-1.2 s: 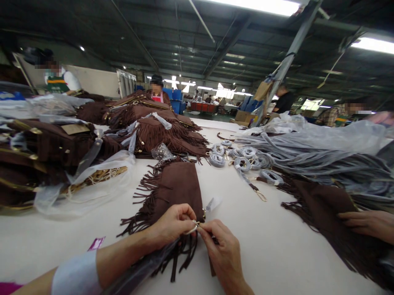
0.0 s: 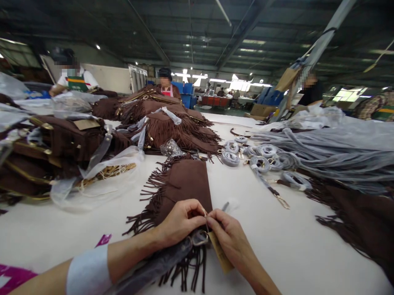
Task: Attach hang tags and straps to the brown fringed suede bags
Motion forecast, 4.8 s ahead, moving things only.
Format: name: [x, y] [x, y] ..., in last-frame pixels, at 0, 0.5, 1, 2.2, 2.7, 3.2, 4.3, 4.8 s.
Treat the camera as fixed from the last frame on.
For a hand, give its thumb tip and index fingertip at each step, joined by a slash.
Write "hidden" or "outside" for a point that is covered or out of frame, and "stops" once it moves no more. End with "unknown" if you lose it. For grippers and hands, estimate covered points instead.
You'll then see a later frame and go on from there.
kraft hang tag with string: [220, 251] [219, 253] [219, 253] hidden [209, 216] [210, 210] [205, 213] [199, 208]
left hand: [207, 220]/[206, 220] [202, 216]/[202, 222] [207, 224]/[205, 229] unknown

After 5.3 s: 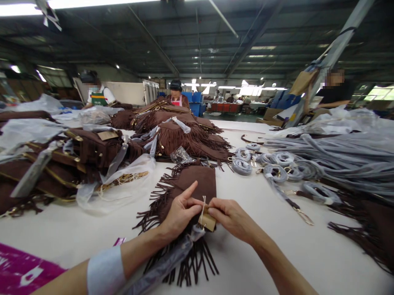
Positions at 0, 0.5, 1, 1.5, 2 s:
kraft hang tag with string: [207, 220] [204, 226] [202, 223] [195, 237] [186, 203]
left hand: [205, 209]/[197, 184] [203, 217]/[202, 188] [203, 215]/[206, 202] [197, 228]/[211, 206] [188, 204]/[194, 194]
right hand: [211, 210]/[218, 221] [205, 211]/[210, 216] [204, 208]/[209, 211] [202, 224]/[201, 228] [212, 223]/[212, 233]

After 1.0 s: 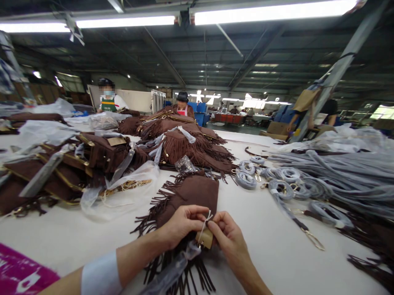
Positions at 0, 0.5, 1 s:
kraft hang tag with string: [205, 237] [198, 251] [189, 214]
left hand: [207, 229]/[209, 214] [200, 242]/[214, 219] [192, 215]/[197, 206]
right hand: [208, 221]/[212, 225] [206, 238]/[204, 242] [215, 237]/[215, 249]

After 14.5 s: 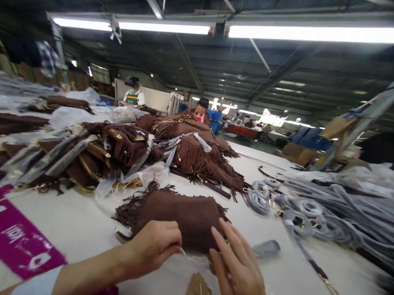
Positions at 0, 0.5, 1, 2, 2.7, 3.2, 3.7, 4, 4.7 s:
kraft hang tag with string: [199, 286] [199, 294] outside [236, 278] [234, 283] [233, 279] [231, 281] stops
left hand: [182, 244]/[176, 250] [203, 244]/[198, 250] [220, 249]/[224, 243] [229, 220]/[231, 217] [235, 228]/[240, 222] [228, 223]/[232, 214] [228, 223]/[232, 215] stops
right hand: [215, 251]/[210, 232] [201, 255]/[201, 267] [241, 242]/[247, 257] [241, 234]/[235, 233] [245, 225]/[243, 230] [235, 229]/[236, 235] [233, 228]/[232, 232] [232, 228]/[231, 233] [232, 225]/[234, 228]

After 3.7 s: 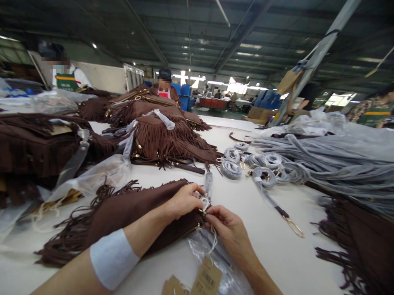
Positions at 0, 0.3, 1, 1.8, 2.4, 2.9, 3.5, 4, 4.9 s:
kraft hang tag with string: [207, 279] [207, 278] [206, 279] [205, 278] [205, 279] [205, 280] [205, 281] [205, 282] [234, 253]
left hand: [200, 208]/[205, 196] [200, 208]/[204, 197] [201, 208]/[205, 199] [204, 211]/[202, 216] [203, 215]/[209, 222] [196, 209]/[201, 217] [197, 215]/[205, 218] [203, 218]/[202, 220] [207, 200]/[209, 203]
right hand: [204, 214]/[204, 217] [204, 214]/[204, 218] [203, 212]/[207, 212] [204, 215]/[209, 210] [208, 218]/[212, 216] [206, 222]/[212, 219] [204, 219]/[209, 219] [204, 220]/[208, 219] [209, 213]/[207, 212]

